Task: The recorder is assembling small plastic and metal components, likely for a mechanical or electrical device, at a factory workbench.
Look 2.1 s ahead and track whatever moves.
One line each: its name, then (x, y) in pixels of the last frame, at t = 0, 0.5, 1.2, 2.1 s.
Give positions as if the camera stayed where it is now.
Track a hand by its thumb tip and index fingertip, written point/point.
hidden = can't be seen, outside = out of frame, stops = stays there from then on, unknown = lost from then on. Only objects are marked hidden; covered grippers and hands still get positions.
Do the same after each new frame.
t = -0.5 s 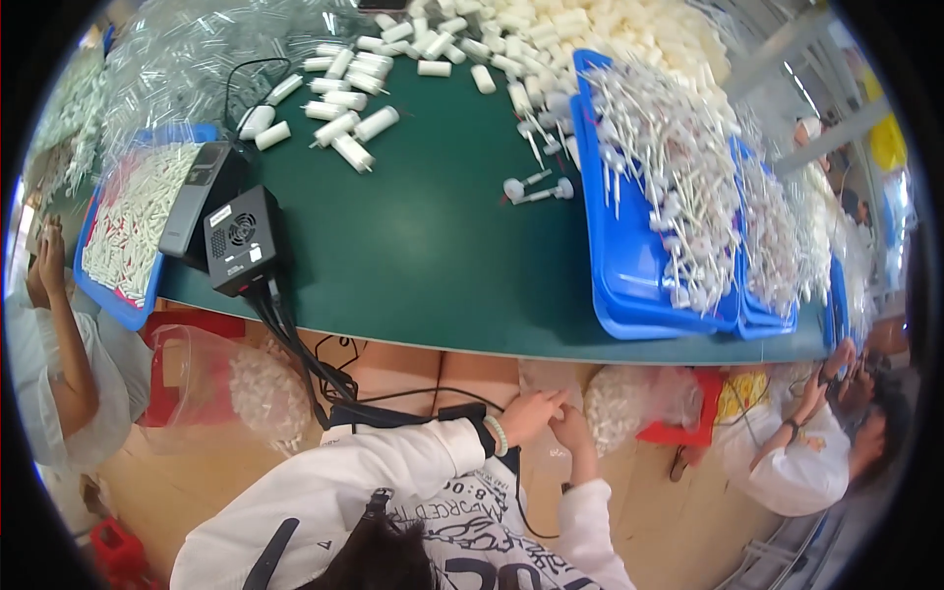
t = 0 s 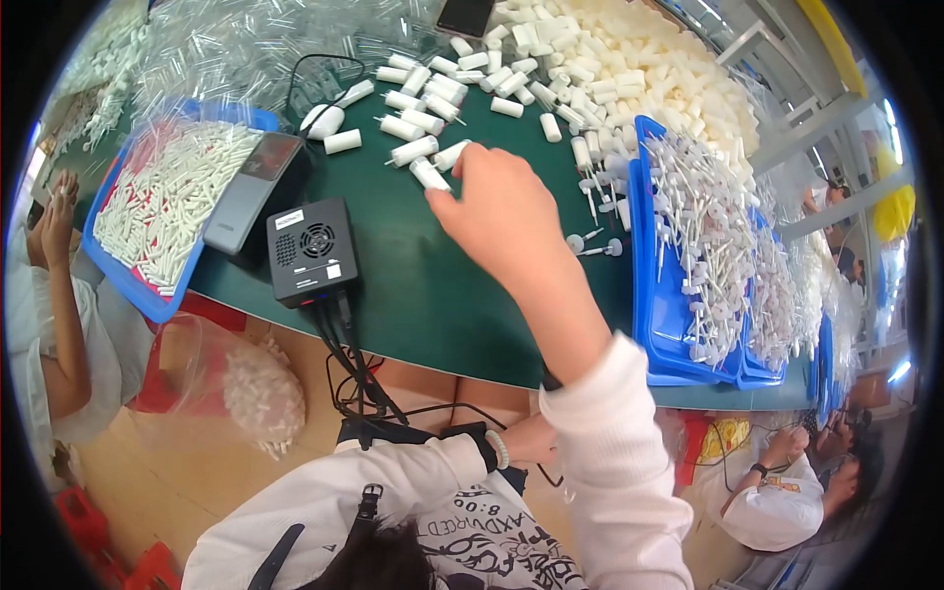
white plastic cylinder with metal pin: (429, 176) (559, 292) (600, 451) hidden
left hand: (557, 450)/(566, 426) (559, 466)/(573, 444) (616, 462)/(635, 440) (550, 443)/(562, 434)
right hand: (445, 199)/(469, 187) (579, 344)/(593, 323) (622, 480)/(637, 468) (537, 436)/(538, 433)

